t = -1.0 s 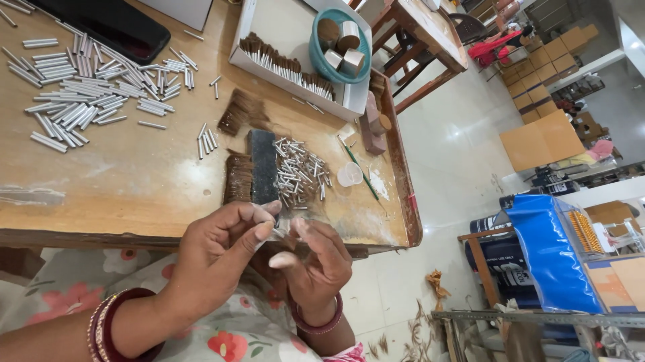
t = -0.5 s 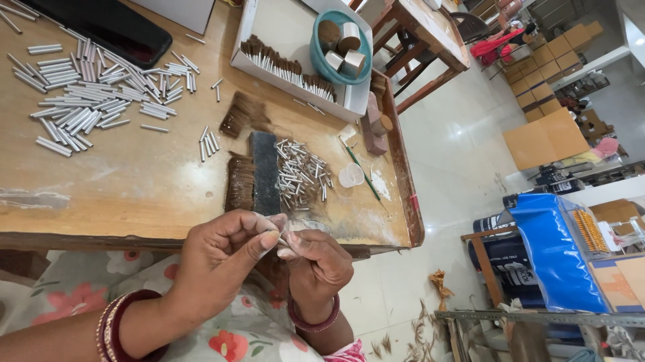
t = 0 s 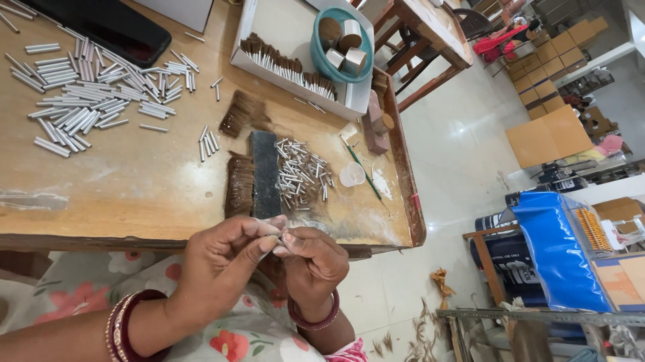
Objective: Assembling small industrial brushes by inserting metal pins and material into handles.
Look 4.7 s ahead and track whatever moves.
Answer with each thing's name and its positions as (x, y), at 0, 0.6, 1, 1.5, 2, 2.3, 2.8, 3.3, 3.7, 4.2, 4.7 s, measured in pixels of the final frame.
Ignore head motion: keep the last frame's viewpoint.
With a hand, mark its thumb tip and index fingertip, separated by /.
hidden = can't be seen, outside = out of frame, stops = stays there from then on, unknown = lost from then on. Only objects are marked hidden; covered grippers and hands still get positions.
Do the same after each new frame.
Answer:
small silver metal tube: (153, 128) (153, 128) (153, 128) (153, 128) (153, 128) (153, 128) (153, 128) (153, 128) (153, 128) (134, 131) (114, 134)
small tuft of brown bristles: hidden hidden hidden hidden hidden hidden hidden (260, 236) (264, 240) (268, 244) (257, 249)
left hand: (267, 241)/(275, 239) (265, 240)/(271, 240) (264, 235)/(268, 232) (268, 238)/(266, 227) (264, 226)/(255, 159) (237, 197)/(222, 151) (229, 228)/(227, 207) (254, 229)/(247, 224) (265, 236)/(261, 240) (120, 139)/(109, 122) (132, 177)/(133, 168)
right hand: (278, 243)/(288, 242) (283, 238)/(291, 244) (267, 236)/(280, 233) (279, 244)/(289, 241) (269, 221)/(275, 211) (254, 221)/(264, 212) (242, 216)/(244, 210) (274, 232)/(278, 224) (270, 239)/(275, 233) (283, 238)/(285, 232) (267, 242)/(272, 241)

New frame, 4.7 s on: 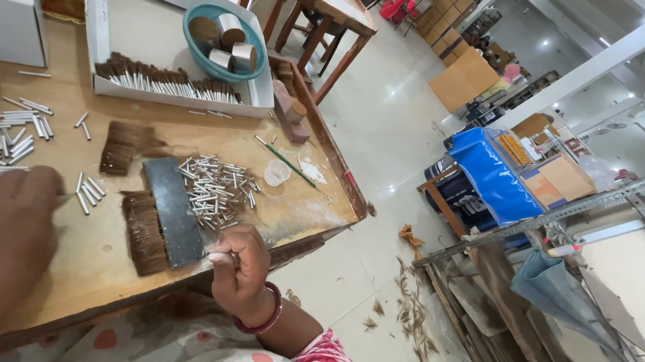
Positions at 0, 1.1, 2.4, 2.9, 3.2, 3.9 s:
small silver metal tube: (14, 168) (226, 239) (226, 252) hidden hidden hidden
small tuft of brown bristles: (205, 257) (239, 239) hidden hidden hidden hidden
left hand: (54, 211)/(53, 201) (219, 236)/(225, 236) (214, 254)/(223, 254) (180, 221)/(161, 180) (200, 236)/(175, 168) (166, 246)/(156, 212)
right hand: (214, 248)/(220, 246) (234, 244)/(246, 238) (230, 252)/(241, 249) (241, 195)/(247, 184) (217, 227)/(222, 214) (182, 231)/(184, 225)

